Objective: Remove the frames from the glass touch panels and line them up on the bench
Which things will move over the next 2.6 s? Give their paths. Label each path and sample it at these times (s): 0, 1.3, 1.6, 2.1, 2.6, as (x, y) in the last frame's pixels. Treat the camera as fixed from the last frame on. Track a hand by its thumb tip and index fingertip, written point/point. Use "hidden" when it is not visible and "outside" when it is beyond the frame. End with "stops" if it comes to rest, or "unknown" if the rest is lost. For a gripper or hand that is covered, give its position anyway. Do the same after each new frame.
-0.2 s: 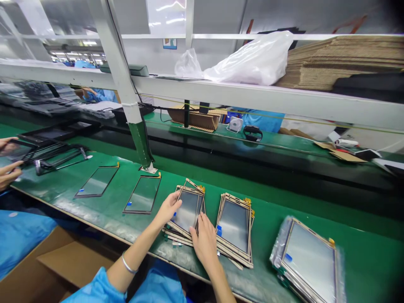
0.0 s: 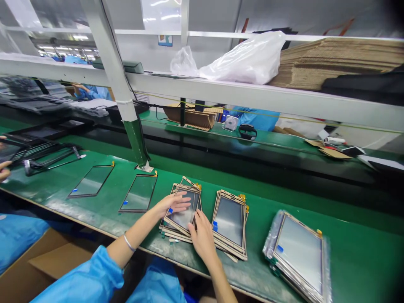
glass touch panel with tan edging: (184, 208) (191, 270) (193, 271) (202, 229) (218, 220)
left hand: (186, 197)/(187, 193) (197, 256)/(205, 262) (199, 253)/(206, 260) (199, 212)/(207, 209) (211, 217)/(214, 203)
right hand: (192, 224)/(195, 213) (228, 233)/(227, 240) (234, 245)/(229, 246) unknown

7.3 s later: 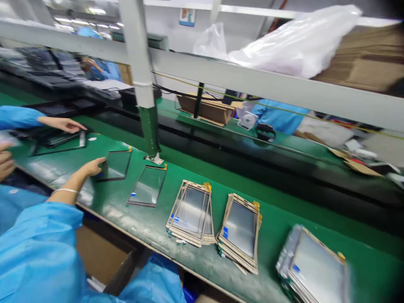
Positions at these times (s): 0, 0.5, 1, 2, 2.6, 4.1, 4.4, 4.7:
glass touch panel with tan edging: (115, 165) (140, 163) stops
glass touch panel with tan edging: (318, 269) (318, 269) (314, 264) (309, 261) (300, 263) (340, 272) (326, 268) (328, 268)
clear plastic sleeve: (318, 269) (318, 269) (314, 264) (309, 261) (300, 263) (340, 272) (326, 268) (328, 268)
plastic-wrapped touch panel: hidden hidden hidden hidden hidden (321, 275) (325, 268) (331, 270)

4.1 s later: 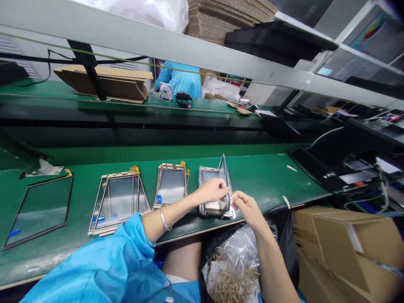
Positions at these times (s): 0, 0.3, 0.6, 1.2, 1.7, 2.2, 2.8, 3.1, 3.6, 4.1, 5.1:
glass touch panel with tan edging: (224, 183) (218, 185) (218, 184) (235, 183) (233, 181) (228, 180) (233, 181) (223, 181) (229, 186) (180, 185) (166, 217)
clear plastic sleeve: (224, 183) (218, 185) (218, 184) (235, 182) (232, 181) (228, 179) (233, 181) (224, 180) (230, 186) (190, 182) (235, 166)
plastic-wrapped touch panel: (211, 192) (212, 186) (214, 185) (223, 179) (225, 178) (220, 179) (225, 184) (218, 185) (217, 192) stops
left hand: (230, 190)/(224, 194) (215, 190)/(209, 194) (218, 190)/(212, 195) (235, 211)/(229, 201) (238, 206)/(234, 212) (225, 206)/(221, 212) (222, 210)/(217, 212) (202, 194)/(199, 182) (200, 191)/(201, 181) (165, 172)/(184, 172) (161, 217)/(166, 211)
right hand: (232, 198)/(235, 205) (227, 199)/(229, 204) (228, 198)/(229, 204) (243, 198)/(240, 187) (236, 199)/(234, 205) (230, 199)/(230, 205) (238, 200)/(238, 210) (228, 201)/(227, 209) (241, 198)/(234, 189) (181, 213)/(174, 201) (258, 167)/(257, 174)

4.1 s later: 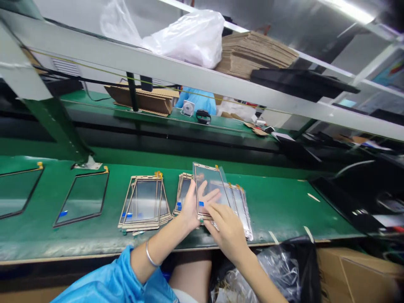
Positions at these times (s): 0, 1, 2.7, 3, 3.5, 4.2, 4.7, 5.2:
glass touch panel with tan edging: (210, 192) (197, 220) (197, 224) (205, 240) (174, 245) (167, 260) (166, 249) (175, 235)
clear plastic sleeve: (215, 192) (256, 183) (284, 259) (274, 265) stops
left hand: (194, 179)/(208, 182) (190, 219)/(191, 215) (192, 217)/(190, 204) (201, 234)/(206, 225) (175, 236)/(184, 228) (168, 252)/(177, 247) (167, 232)/(176, 229) (178, 223)/(183, 220)
right hand: (208, 218)/(203, 206) (283, 187)/(281, 194) (275, 237)/(275, 248) (267, 235)/(250, 239) (215, 220)/(213, 233) (199, 214)/(198, 220) (220, 228)/(217, 235) (267, 249)/(267, 246)

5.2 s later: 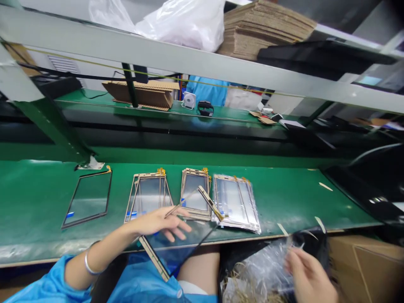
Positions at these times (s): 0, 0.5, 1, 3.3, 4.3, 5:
glass touch panel with tan edging: (180, 235) (183, 257) (182, 253) (193, 230) (191, 206) (193, 227)
thin tan backing strip: hidden (201, 230) (201, 220) hidden hidden hidden
thin tan backing strip: hidden hidden hidden (174, 263) (188, 246) hidden
left hand: (183, 223)/(188, 219) (186, 253)/(194, 251) (188, 244)/(194, 240) (188, 216)/(194, 208) (180, 215)/(186, 197) (183, 216)/(195, 207)
right hand: (277, 245)/(277, 242) (222, 224)/(222, 230) (229, 229)/(225, 233) unknown

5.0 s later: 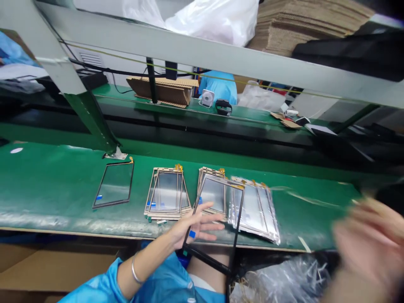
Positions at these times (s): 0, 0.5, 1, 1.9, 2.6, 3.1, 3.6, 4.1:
glass touch panel with tan edging: (215, 224) (77, 192) (40, 185) stops
glass touch panel with tan edging: (211, 192) (211, 192) (211, 192) (209, 191) (204, 221) (192, 239) (193, 251) (194, 258)
left hand: (203, 212)/(213, 205) (82, 191)/(74, 182) (77, 164)/(78, 154) (205, 184)/(204, 177) (201, 213)/(204, 206) (193, 227)/(199, 224) (189, 238)/(197, 238) (188, 246)/(197, 247)

